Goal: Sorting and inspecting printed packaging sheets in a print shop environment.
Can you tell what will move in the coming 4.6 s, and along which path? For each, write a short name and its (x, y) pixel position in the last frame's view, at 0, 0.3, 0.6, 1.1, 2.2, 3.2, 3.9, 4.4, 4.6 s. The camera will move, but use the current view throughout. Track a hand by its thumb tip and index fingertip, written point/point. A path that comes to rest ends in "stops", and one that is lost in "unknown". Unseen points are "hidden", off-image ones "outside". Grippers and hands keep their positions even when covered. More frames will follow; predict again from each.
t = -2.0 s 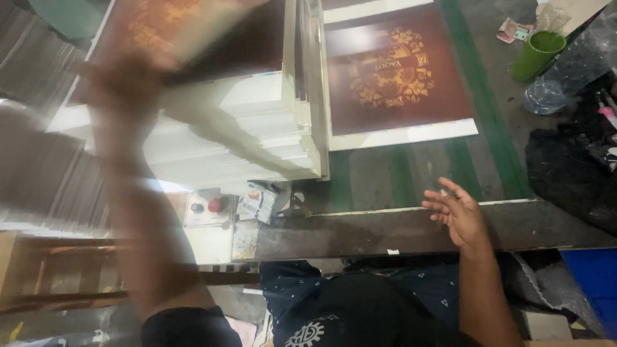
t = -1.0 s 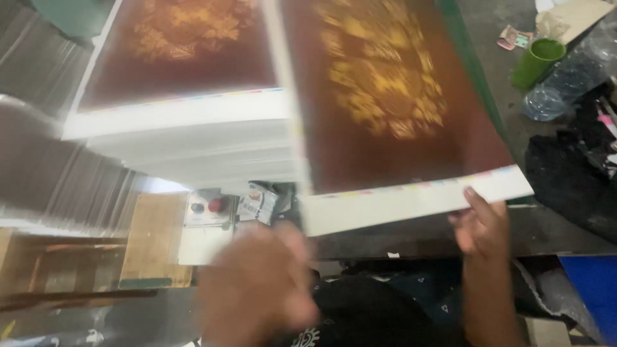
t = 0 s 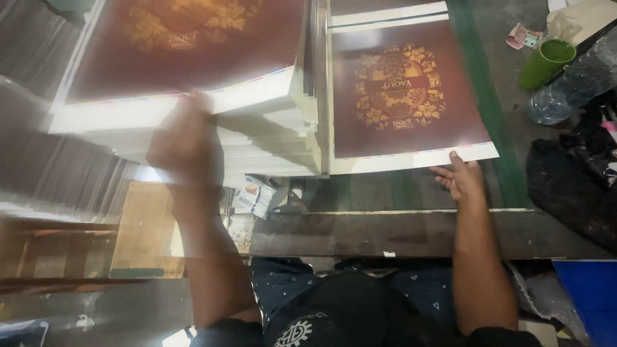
maroon and gold printed sheet: (400, 87) (399, 73) (399, 73) (399, 73) (399, 73) hidden hidden hidden hidden
maroon and gold printed sheet: (188, 19) (185, 28) (325, 39) (409, 75) (402, 95) hidden (392, 31) hidden hidden
maroon and gold printed sheet: hidden hidden (151, 19) (151, 19) (174, 25) (355, 66) (412, 138) (398, 105) (399, 93)
maroon and gold printed sheet: hidden hidden hidden hidden hidden (164, 30) (185, 36) (171, 39) (153, 34)
left hand: (196, 107)/(200, 95) (206, 103)/(207, 111) (379, 170)/(372, 149) (328, 219)/(319, 200) (213, 68)/(206, 66) (366, 281)/(346, 230) (245, 99)/(215, 79) (213, 78)/(213, 75) (184, 56)/(190, 62)
right hand: (452, 153)/(451, 150) (437, 179)/(441, 171) (415, 185)/(402, 169) (463, 200)/(470, 184) (455, 175)/(451, 176) (450, 180)/(454, 165) (491, 236)/(496, 221) (462, 179)/(462, 171) (458, 192)/(467, 186)

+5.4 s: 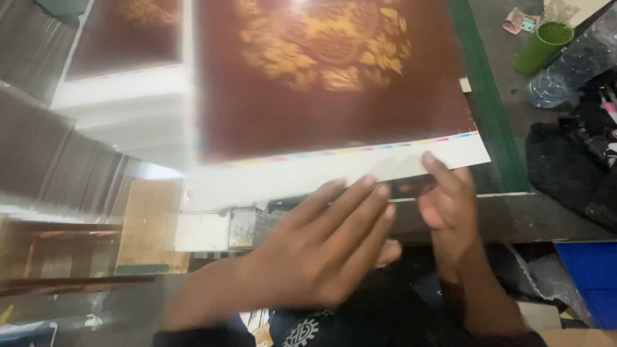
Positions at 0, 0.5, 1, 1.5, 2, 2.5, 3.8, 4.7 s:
maroon and gold printed sheet: (323, 34) (420, 101) (408, 131) (397, 84) (394, 57) (394, 57) hidden hidden
maroon and gold printed sheet: (140, 24) (140, 24) (173, 33) (171, 12) (174, 6) (309, 28) (395, 88) (399, 60)
maroon and gold printed sheet: hidden hidden hidden hidden hidden (138, 50) (215, 33) (362, 21)
left hand: (395, 240)/(386, 199) (238, 99)/(199, 57) (222, 91)/(193, 75) (194, 75)/(194, 81) (137, 31)/(131, 48) (381, 191)/(387, 165) (196, 139)/(201, 122) (380, 179)/(395, 139)
right hand: (424, 156)/(423, 132) (493, 221)/(499, 205) (480, 218)/(487, 207) (456, 147)/(459, 141) (444, 194)/(442, 180) (411, 169)/(409, 135) (452, 153)/(452, 147) (440, 158)/(430, 141)

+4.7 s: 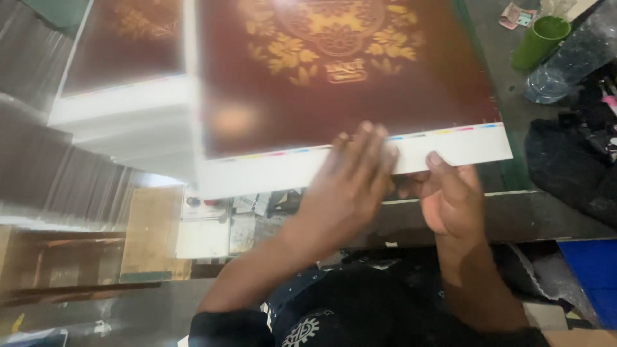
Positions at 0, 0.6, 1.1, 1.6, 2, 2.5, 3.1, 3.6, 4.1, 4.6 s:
maroon and gold printed sheet: (389, 61) (388, 16) (388, 16) hidden hidden hidden hidden hidden hidden hidden
maroon and gold printed sheet: (333, 29) (429, 113) (402, 112) (381, 58) (381, 58) (381, 58) hidden hidden hidden hidden
maroon and gold printed sheet: (140, 27) (140, 27) (170, 31) (169, 13) (166, 39) (177, 65) (392, 65) (402, 119) (389, 68) (357, 15)
maroon and gold printed sheet: hidden hidden hidden hidden hidden (74, 69) (74, 69) (175, 49) (169, 20) (250, 14)
left hand: (372, 180)/(385, 140) (245, 99)/(199, 54) (214, 85)/(202, 81) (202, 76)/(206, 72) (207, 71)/(209, 69) (254, 84)/(252, 76) (238, 130)/(242, 123) (228, 99)/(189, 80) (198, 88)/(199, 85) (338, 127)/(334, 118)
right hand: (432, 157)/(423, 140) (497, 222)/(504, 212) (458, 193)/(459, 184) (452, 161)/(439, 155) (539, 175)/(480, 147) (457, 159)/(422, 126) (470, 187)/(476, 171) (477, 199)/(481, 190) (448, 123)/(446, 121) (403, 148)/(395, 126)

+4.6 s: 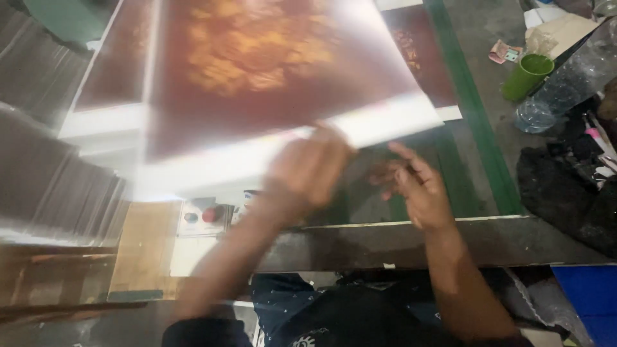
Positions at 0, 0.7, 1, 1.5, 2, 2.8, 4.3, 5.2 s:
maroon and gold printed sheet: (260, 43) (413, 124) (401, 141) (391, 107) (391, 107) hidden hidden hidden
maroon and gold printed sheet: (121, 53) (121, 53) (177, 65) (180, 50) (265, 62) (399, 119) (367, 35) (367, 35)
maroon and gold printed sheet: hidden hidden hidden hidden (133, 56) (133, 56) (295, 44) (411, 136)
left hand: (340, 147)/(336, 139) (234, 123)/(189, 89) (233, 118)/(196, 98) (198, 92)/(196, 98) (347, 163)/(334, 152) (228, 141)/(206, 123) (374, 182)/(351, 167) (248, 127)/(201, 95)
right hand: (401, 168)/(393, 147) (484, 226)/(485, 216) (466, 223)/(466, 213) (449, 186)/(450, 184) (406, 194)/(400, 174) (466, 233)/(471, 220) (408, 199)/(400, 177) (495, 247)/(500, 232)

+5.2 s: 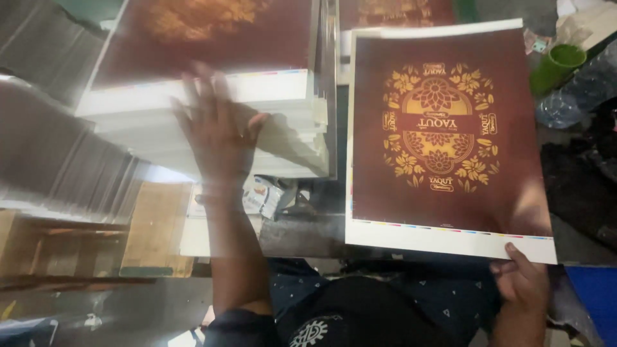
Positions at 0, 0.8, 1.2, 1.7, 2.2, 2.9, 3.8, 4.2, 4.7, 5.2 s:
maroon and gold printed sheet: (440, 127) (412, 101) (474, 37) (474, 37) (474, 37) (474, 37) hidden hidden hidden hidden
maroon and gold printed sheet: (202, 19) (202, 20) (177, 15) (314, 32) (379, 76) (421, 133) (412, 62) stops
maroon and gold printed sheet: hidden hidden (271, 34) (271, 34) (271, 34) (207, 33) (211, 18) (261, 25) (394, 53) (420, 133)
left hand: (265, 111)/(219, 76) (240, 100)/(219, 104) (193, 49)/(190, 65) (402, 187)/(385, 175) (290, 201)/(269, 169) (266, 108)/(238, 86) (223, 81)/(221, 89) (324, 119)/(315, 106) (389, 300)/(379, 255) (274, 140)/(233, 91)
right hand: (509, 245)/(516, 230) (473, 170)/(471, 168) (460, 205)/(459, 193) (410, 189)/(400, 162) (463, 200)/(466, 186) (487, 222)/(491, 210) (446, 191)/(445, 179) (442, 167)/(437, 144) (477, 185)/(481, 165) (490, 222)/(491, 211)

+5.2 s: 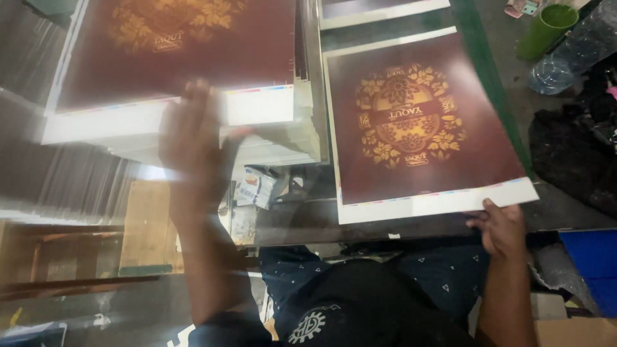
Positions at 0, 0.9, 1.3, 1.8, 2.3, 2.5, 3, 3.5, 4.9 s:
maroon and gold printed sheet: (408, 117) (390, 49) hidden hidden hidden hidden hidden hidden hidden
maroon and gold printed sheet: (178, 24) (188, 15) (299, 26) (408, 88) (411, 91) (416, 70) (414, 3) stops
maroon and gold printed sheet: hidden (67, 59) (67, 59) (67, 59) (159, 21) (140, 5) outside (174, 8) (387, 103)
maroon and gold printed sheet: hidden hidden hidden hidden hidden hidden hidden (62, 46) (156, 8)
left hand: (257, 137)/(208, 88) (225, 122)/(225, 111) (393, 193)/(402, 164) (222, 130)/(206, 112) (232, 87)/(199, 63) (225, 80)/(199, 58) (207, 83)/(198, 73) (249, 90)/(237, 94) (223, 143)/(201, 124)
right hand: (486, 199)/(488, 188) (430, 154)/(429, 143) (426, 162)/(420, 153) (489, 198)/(490, 183) (477, 189)/(474, 178) (463, 173)/(461, 162) (455, 158)/(455, 149) (397, 152)/(389, 135) (462, 188)/(467, 177)

